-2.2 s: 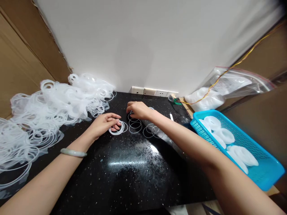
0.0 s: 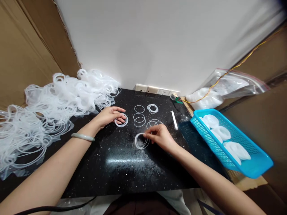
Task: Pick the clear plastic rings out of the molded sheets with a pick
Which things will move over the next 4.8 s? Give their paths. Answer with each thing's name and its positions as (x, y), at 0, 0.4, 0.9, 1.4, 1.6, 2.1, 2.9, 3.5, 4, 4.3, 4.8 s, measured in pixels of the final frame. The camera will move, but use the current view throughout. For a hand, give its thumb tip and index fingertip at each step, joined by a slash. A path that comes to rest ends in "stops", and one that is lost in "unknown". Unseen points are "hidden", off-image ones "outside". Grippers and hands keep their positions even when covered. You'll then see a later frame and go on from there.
bunch of clear plastic rings: (121, 120) (122, 120) (121, 120) (122, 120) (122, 120) (121, 120) (122, 120) (122, 120) (121, 121) (122, 127) (129, 132)
small bunch of clear plastic rings: (142, 141) (143, 141) (149, 141) (152, 140) (153, 140) (155, 140) (151, 140) stops
left hand: (125, 115)/(126, 112) (125, 115)/(126, 112) (126, 115)/(126, 112) (127, 116)/(126, 112) (127, 116)/(126, 112) (126, 115)/(124, 110) (127, 115)/(125, 111) (126, 115)/(125, 110) (125, 112)/(124, 113) (124, 119)/(125, 117) (125, 117)/(125, 119)
right hand: (143, 135)/(144, 137) (150, 136)/(149, 137) (159, 137)/(156, 138) (162, 137)/(159, 138) (164, 137)/(162, 139) (169, 134)/(167, 134) (154, 131)/(152, 132) (149, 123)/(147, 123) (126, 118)/(125, 116) (126, 121)/(126, 123) (133, 127)/(132, 127)

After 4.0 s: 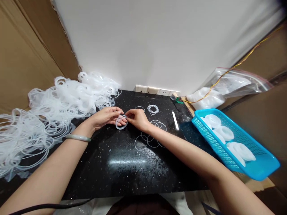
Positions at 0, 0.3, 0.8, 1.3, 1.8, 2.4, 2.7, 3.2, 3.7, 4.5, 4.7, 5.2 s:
bunch of clear plastic rings: (122, 122) (122, 128) (129, 133) (128, 133) (127, 132) (131, 133) stops
left hand: (124, 114)/(123, 114) (123, 120)/(125, 118) (125, 119)/(125, 121) (121, 114)/(122, 118) (119, 113)/(120, 115) (126, 126)/(126, 126) (128, 127)/(127, 126) (127, 129)/(128, 128) (127, 122)/(127, 123) (117, 122)/(116, 120) (116, 122)/(114, 122) (110, 123)/(109, 123)
right hand: (126, 119)/(125, 117) (126, 123)/(126, 125) (133, 128)/(132, 128) (130, 126)/(129, 126) (130, 125)/(129, 126) (137, 128)/(136, 129) (140, 128)/(140, 129) (142, 126)/(141, 126) (146, 124)/(143, 125) (166, 126)/(164, 127) (167, 126)/(165, 127) (166, 128)/(164, 129)

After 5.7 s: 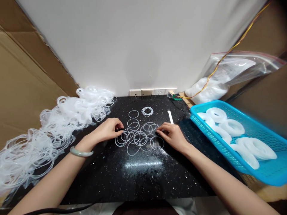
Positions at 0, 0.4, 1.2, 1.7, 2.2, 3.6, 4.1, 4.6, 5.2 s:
bunch of clear plastic rings: (124, 138) (121, 139) (132, 145) (132, 146) (120, 140) (123, 129) (132, 124) stops
small bunch of clear plastic rings: (145, 144) (145, 144) (145, 144) (145, 144) (150, 141) (147, 145) (148, 144) (150, 122) (149, 121)
left hand: (123, 132)/(123, 130) (116, 133)/(117, 134) (135, 140)/(138, 139) (131, 140)/(132, 141) (122, 133)/(121, 133) (123, 123)/(123, 124) (135, 120)/(135, 116) (129, 122)/(130, 123) (127, 120)/(129, 119)
right hand: (158, 131)/(157, 132) (158, 130)/(157, 132) (158, 131)/(157, 132) (158, 131)/(157, 132) (156, 140)/(151, 128) (150, 142)/(146, 139) (150, 139)/(149, 137) (151, 117)/(147, 115) (150, 117)/(149, 115)

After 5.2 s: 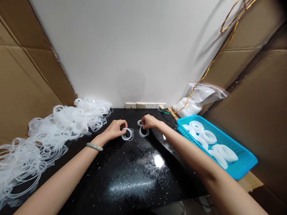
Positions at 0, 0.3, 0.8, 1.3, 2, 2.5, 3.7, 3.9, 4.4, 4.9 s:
bunch of clear plastic rings: (127, 134) (127, 131) (130, 133) (136, 132) (200, 133) (215, 129) (210, 132) (207, 134) hidden hidden
small bunch of clear plastic rings: (144, 131) (143, 125) hidden hidden hidden hidden hidden hidden hidden hidden
molded sheet of clear rings: hidden hidden hidden hidden hidden hidden hidden hidden (62, 123) (52, 124)
left hand: (125, 130)/(126, 129) (125, 129)/(130, 126) (130, 128)/(132, 125) (138, 132)/(135, 123) (163, 148)/(163, 140) (146, 148)/(146, 146) (147, 148)/(146, 148) (147, 148)/(148, 148) (108, 146)/(112, 143) (41, 168)/(40, 157)
right hand: (145, 128)/(144, 126) (143, 122)/(141, 120) (132, 129)/(129, 124) (137, 132)/(134, 122) (205, 129)/(199, 128) (224, 127)/(219, 126) (215, 130)/(209, 127) (213, 128)/(208, 126) (139, 125)/(137, 125) (63, 143)/(57, 135)

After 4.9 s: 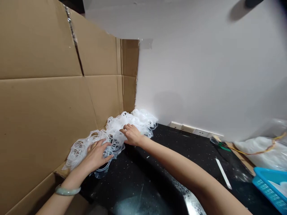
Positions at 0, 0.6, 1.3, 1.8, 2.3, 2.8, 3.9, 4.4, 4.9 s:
molded sheet of clear rings: (128, 124) (132, 112) (202, 139) (192, 149) (194, 146) (203, 131) (209, 161) (232, 172) (231, 172)
crumpled clear molded sheet: hidden hidden hidden hidden hidden hidden (175, 131) (142, 94) (138, 117)
left hand: (110, 154)/(111, 144) (99, 150)/(102, 147) (181, 148)/(173, 126) (184, 122)/(180, 123) (185, 127)/(178, 125) (174, 90)/(169, 94) (192, 119)/(191, 126) (143, 64)/(148, 70) (158, 104)/(149, 99)
right hand: (125, 140)/(122, 132) (141, 97)/(140, 100) (200, 95)/(195, 96) (216, 126)/(212, 121) (199, 118)/(200, 116) (237, 89)/(244, 93) (208, 112)/(210, 115) (232, 140)/(233, 143) (237, 152)/(233, 147)

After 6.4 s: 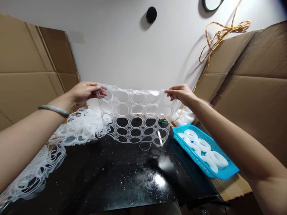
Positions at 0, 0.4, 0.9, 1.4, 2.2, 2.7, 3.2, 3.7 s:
molded sheet of clear rings: (136, 116) (134, 101) (135, 145) stops
white pick: (160, 138) (160, 138) (160, 138) (160, 138) (162, 139) (163, 139) (161, 139) (167, 136)
left hand: (102, 87)/(106, 89) (105, 84)/(110, 87) (103, 169)/(111, 168) (103, 175)/(109, 171) (113, 189)/(121, 169) (120, 182)/(129, 170) (126, 186)/(134, 176) (112, 192)/(121, 181)
right hand: (164, 91)/(166, 93) (166, 83)/(164, 87) (169, 162)/(167, 166) (168, 158)/(167, 162) (161, 137)/(163, 137) (163, 137)/(163, 134) (160, 135)/(159, 138) (170, 138)/(170, 136)

